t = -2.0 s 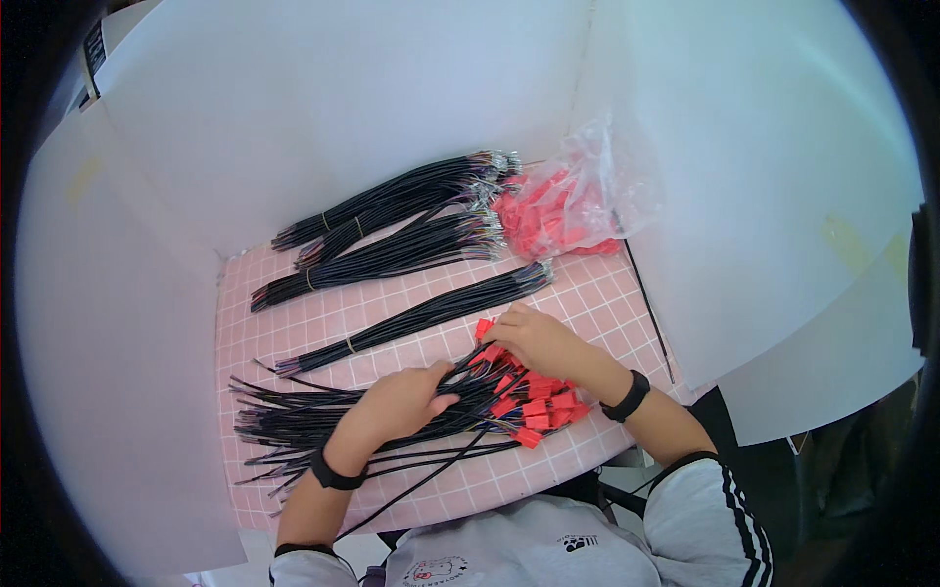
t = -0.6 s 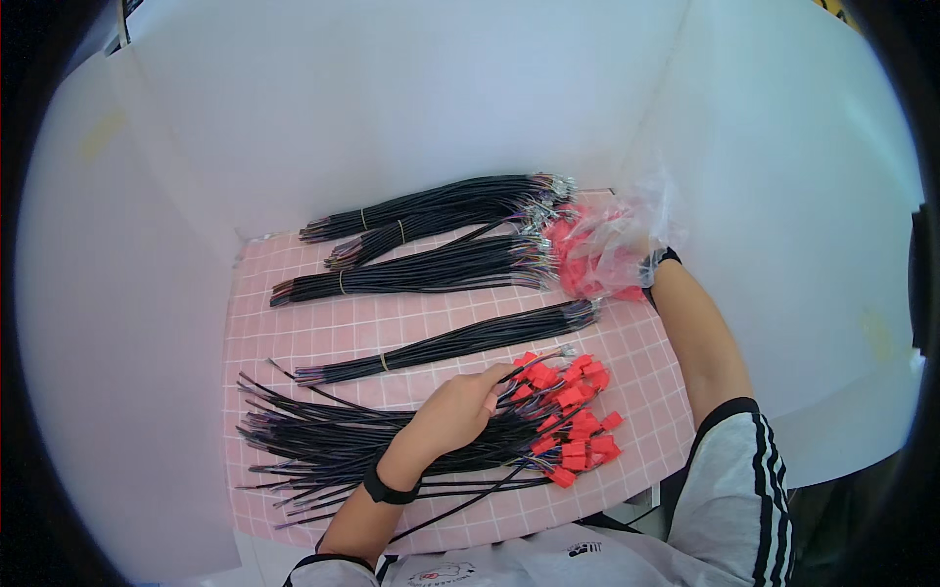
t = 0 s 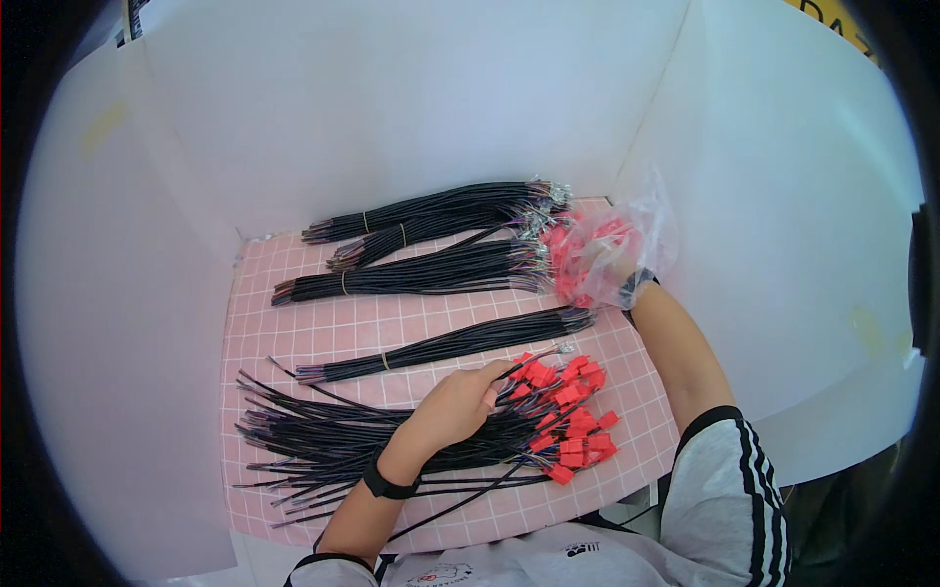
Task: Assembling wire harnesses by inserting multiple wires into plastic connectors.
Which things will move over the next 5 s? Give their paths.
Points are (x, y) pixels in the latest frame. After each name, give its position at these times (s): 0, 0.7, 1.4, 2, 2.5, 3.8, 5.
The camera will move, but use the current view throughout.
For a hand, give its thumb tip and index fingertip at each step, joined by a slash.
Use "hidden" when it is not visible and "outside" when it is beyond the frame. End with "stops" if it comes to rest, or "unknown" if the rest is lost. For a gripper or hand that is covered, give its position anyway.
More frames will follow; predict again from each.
black multi-wire cable with metal terminals: (511, 370) (505, 369) (508, 373) (510, 377) (522, 381) (485, 363) (462, 380)
red plastic connector: hidden hidden hidden hidden (617, 355) (539, 308) (529, 313)
left hand: (493, 386)/(512, 365) (492, 383)/(511, 362) (498, 388)/(520, 358) (512, 390)/(523, 373) (536, 384)/(545, 378) (493, 348)/(494, 343) (495, 356)/(489, 353)
right hand: (567, 222)/(559, 217) (636, 209)/(627, 206) (635, 370)/(633, 363) (626, 349)/(625, 345) (613, 358)/(618, 353) (552, 317)/(541, 281) (544, 309)/(524, 282)

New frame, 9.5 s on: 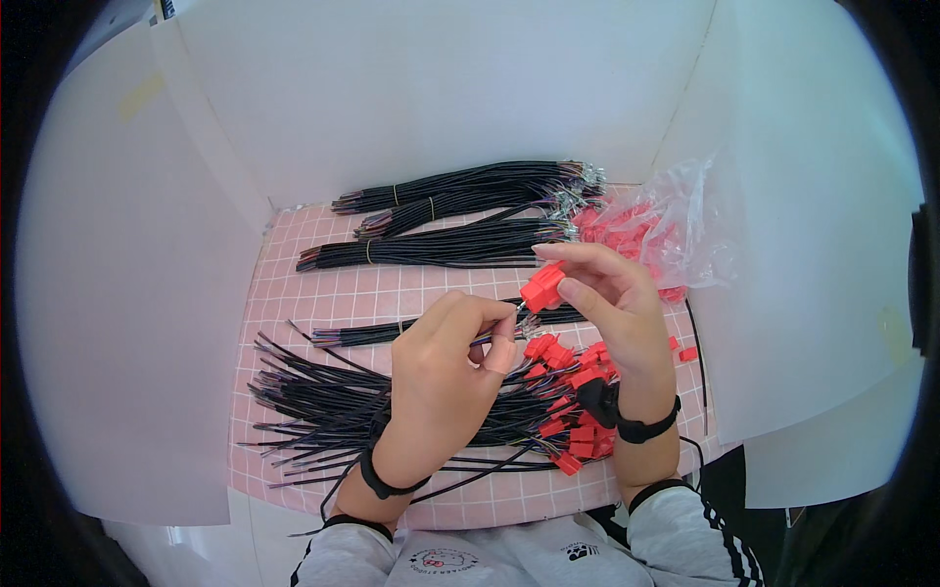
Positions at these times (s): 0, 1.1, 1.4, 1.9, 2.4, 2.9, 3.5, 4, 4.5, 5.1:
black multi-wire cable with metal terminals: (479, 342) (475, 341) (479, 341) (484, 347) (494, 373) (476, 355) (451, 383) (460, 381) (464, 383) (472, 390)
red plastic connector: (543, 288) (539, 288) (537, 295) (542, 304) (541, 302) (471, 256) (461, 283) (475, 289) stops
left hand: (506, 324)/(507, 317) (507, 319)/(503, 315) (509, 319)/(505, 318) (508, 327)/(506, 324) (527, 313)/(536, 310) (486, 275)/(494, 253) (464, 274)/(478, 260) (476, 281)/(489, 262) (503, 307)/(494, 267) (505, 300)/(492, 266)
right hand: (559, 284)/(544, 247) (557, 286)/(550, 256) (558, 298)/(553, 263) (562, 305)/(555, 270) (562, 297)/(544, 266) (517, 317)/(512, 306) (534, 318)/(532, 325) (523, 336)/(521, 340) (517, 328)/(517, 339) (529, 319)/(519, 333)

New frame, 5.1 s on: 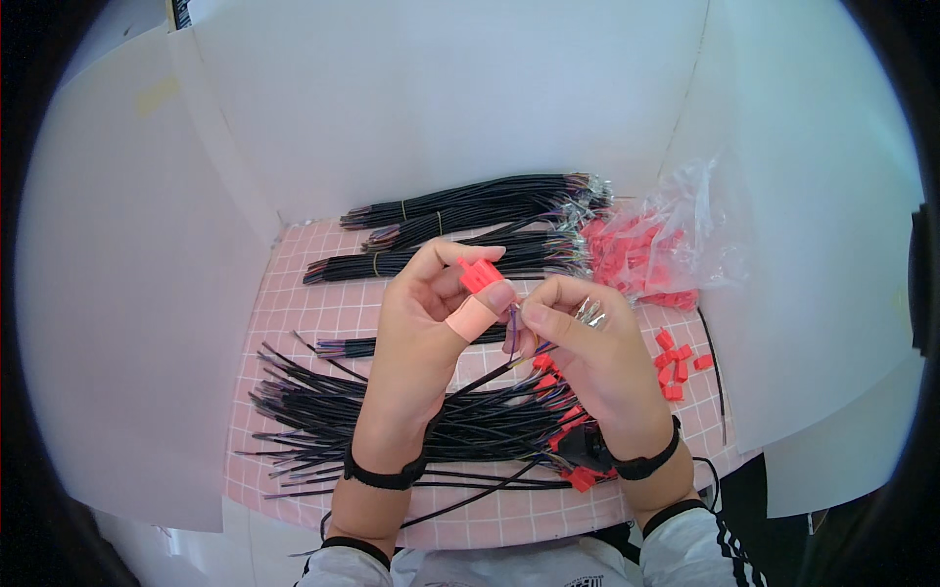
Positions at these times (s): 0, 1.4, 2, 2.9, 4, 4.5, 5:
red plastic connector: (480, 276) (444, 254) (467, 265) (481, 268) (456, 255) (468, 264) (473, 265)
left hand: (508, 290)/(494, 258) (454, 254)/(447, 223) (473, 263)/(472, 236) (481, 269)/(488, 237) (454, 252)/(457, 225) (463, 260)/(477, 233) (470, 264)/(485, 236)
right hand: (532, 308)/(523, 325) (540, 284)/(525, 279) (541, 298)/(542, 299) (533, 316)/(523, 327) (530, 289)/(515, 281) (536, 318)/(517, 324) (533, 329)/(522, 341)

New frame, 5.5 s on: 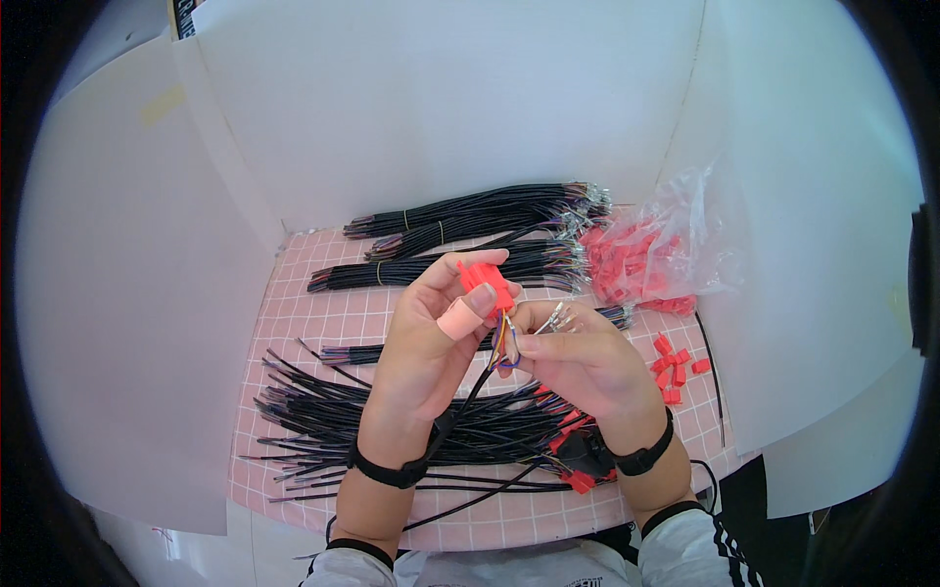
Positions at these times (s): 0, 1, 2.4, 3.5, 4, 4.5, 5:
red plastic connector: (486, 283) (486, 284) (495, 288) (461, 267) (458, 267) (465, 273) (467, 275)
left hand: (491, 287)/(496, 255) (485, 284)/(494, 254) (505, 306)/(502, 256) (463, 267)/(462, 239) (457, 260)/(461, 235) (478, 273)/(472, 241) (483, 274)/(473, 243)
right hand: (531, 339)/(514, 344) (536, 330)/(517, 336) (522, 320)/(511, 330) (546, 297)/(519, 299) (553, 299)/(528, 303) (537, 316)/(518, 330) (532, 322)/(523, 339)

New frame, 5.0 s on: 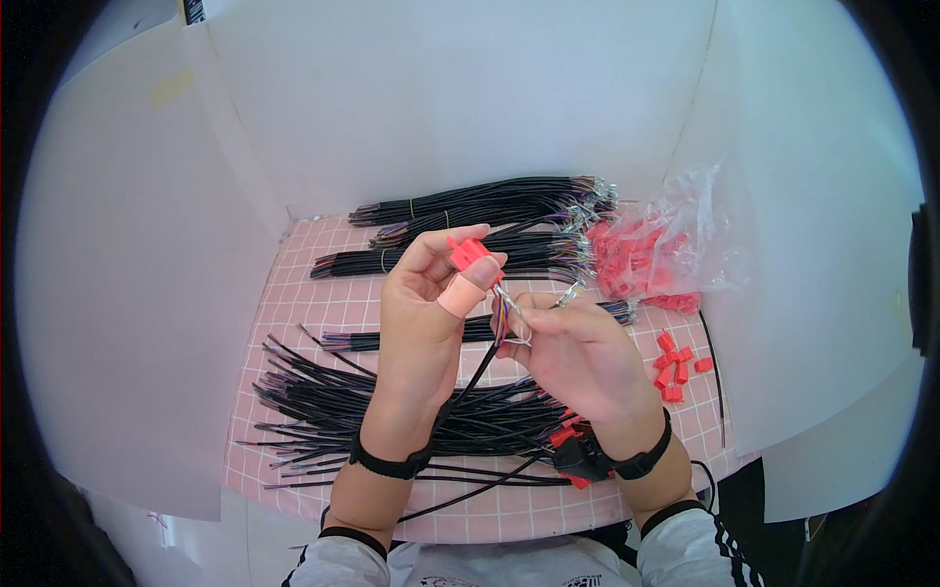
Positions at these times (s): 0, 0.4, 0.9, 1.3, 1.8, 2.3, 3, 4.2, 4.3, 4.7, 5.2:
black multi-wire cable with metal terminals: (472, 384) (473, 380) (483, 381) (480, 379) (486, 371) (493, 369) (498, 381) (499, 376) (498, 377) (503, 379) (505, 379)
red plastic connector: (473, 258) (480, 262) (482, 264) (482, 265) (480, 268) (488, 268) (491, 274) (496, 268) (495, 270) (503, 269) (503, 269)
left hand: (490, 257)/(481, 227) (506, 271)/(489, 233) (513, 270)/(488, 237) (514, 276)/(492, 237) (513, 278)/(482, 238) (515, 277)/(492, 243) (512, 279)/(490, 264) (520, 279)/(493, 256) (521, 279)/(493, 255) (521, 277)/(498, 253) (519, 276)/(503, 249)
right hand: (538, 307)/(529, 325) (535, 297)/(527, 314) (522, 304)/(535, 297) (525, 305)/(532, 293) (529, 298)/(538, 293) (529, 299)/(536, 293) (537, 301)/(549, 293) (553, 295)/(555, 293) (553, 296)/(556, 294) (548, 299)/(556, 289) (544, 302)/(552, 292)

